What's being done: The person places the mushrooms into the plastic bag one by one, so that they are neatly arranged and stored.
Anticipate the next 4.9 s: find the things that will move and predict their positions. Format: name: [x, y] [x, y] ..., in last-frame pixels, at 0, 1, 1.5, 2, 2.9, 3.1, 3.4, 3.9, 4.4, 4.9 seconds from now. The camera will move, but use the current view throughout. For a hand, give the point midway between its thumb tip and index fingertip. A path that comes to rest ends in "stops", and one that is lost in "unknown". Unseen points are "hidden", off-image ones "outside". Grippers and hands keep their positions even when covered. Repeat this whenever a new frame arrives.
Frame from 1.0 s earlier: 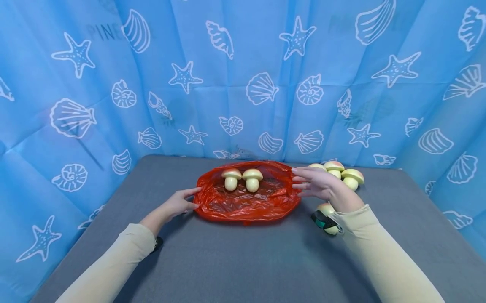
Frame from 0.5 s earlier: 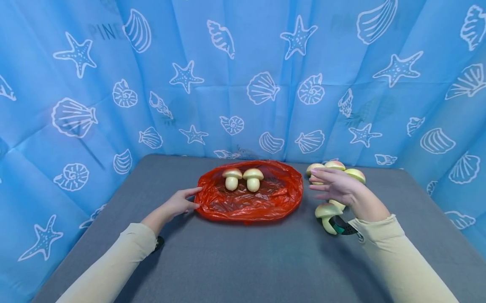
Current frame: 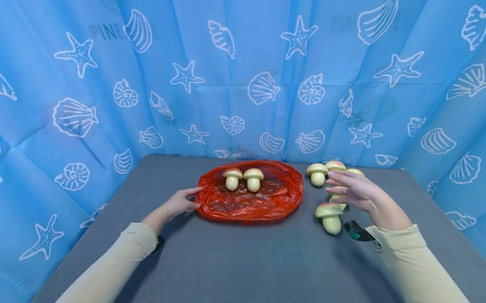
cream toy mushroom: [338, 200] [338, 200] [338, 200] [338, 200] [340, 197] [339, 198] [342, 199] [348, 191] [346, 183] [338, 177]
right hand: [336, 172] [362, 177] [362, 181] [360, 186] [353, 190] [351, 191] [351, 191] [358, 184] [350, 172] [343, 168]

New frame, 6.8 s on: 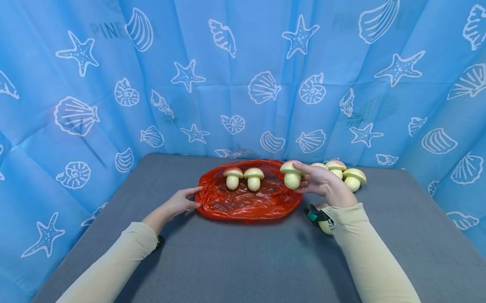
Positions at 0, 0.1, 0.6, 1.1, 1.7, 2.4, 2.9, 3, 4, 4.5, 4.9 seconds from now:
cream toy mushroom: [292, 174] [290, 174] [283, 177] [280, 180] [275, 180] stops
right hand: [295, 165] [294, 165] [290, 170] [288, 176] [284, 176] [283, 180] [287, 178] [289, 177] [320, 176] [325, 188] [327, 200]

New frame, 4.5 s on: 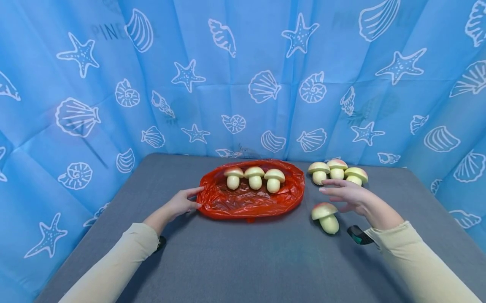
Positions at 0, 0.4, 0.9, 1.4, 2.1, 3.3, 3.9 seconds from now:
cream toy mushroom with pink-tipped cap: [326, 217] [326, 217] [326, 217] [327, 218] [328, 214] [327, 201] [315, 197]
right hand: [326, 187] [328, 199] [330, 208] [329, 212] [329, 208] [330, 194] [322, 189]

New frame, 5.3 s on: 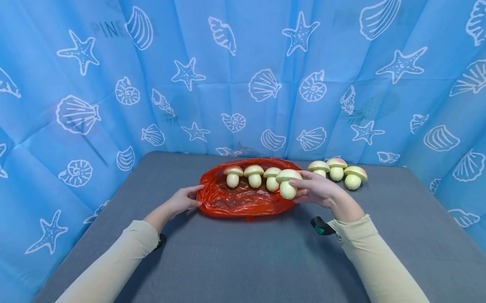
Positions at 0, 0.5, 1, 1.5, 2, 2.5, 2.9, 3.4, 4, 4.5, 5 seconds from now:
cream toy mushroom with pink-tipped cap: [289, 183] [275, 183] [264, 183] [253, 184] [241, 185] [234, 184] [227, 188] [223, 193] stops
right hand: [294, 178] [282, 178] [268, 179] [259, 179] [248, 179] [241, 181] [235, 185] [230, 193] [234, 194] [240, 194] [257, 189]

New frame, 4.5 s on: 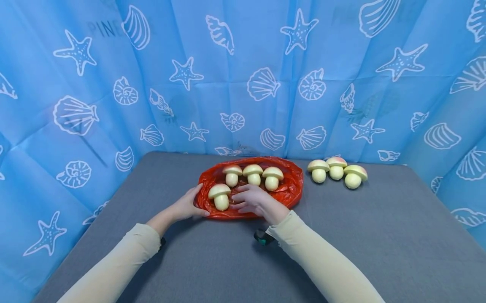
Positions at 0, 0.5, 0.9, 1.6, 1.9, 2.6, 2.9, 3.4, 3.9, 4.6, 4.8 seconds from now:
right hand: [239, 194] [257, 188] [273, 184] [293, 179] [300, 175] [313, 169] [319, 167] [329, 167] [336, 168] [347, 171] [350, 172]

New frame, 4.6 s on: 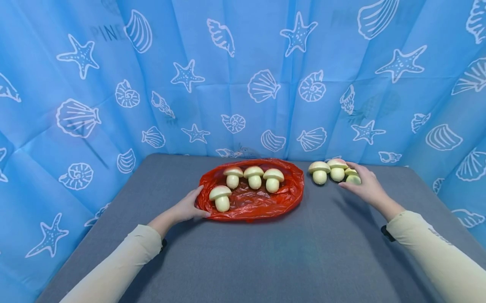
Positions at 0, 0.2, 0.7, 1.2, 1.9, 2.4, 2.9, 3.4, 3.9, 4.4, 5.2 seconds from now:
right hand: [347, 172] [350, 173] [357, 172] [364, 173] [361, 173] [363, 175] [366, 174] [368, 174] [367, 173] [363, 174] [356, 173]

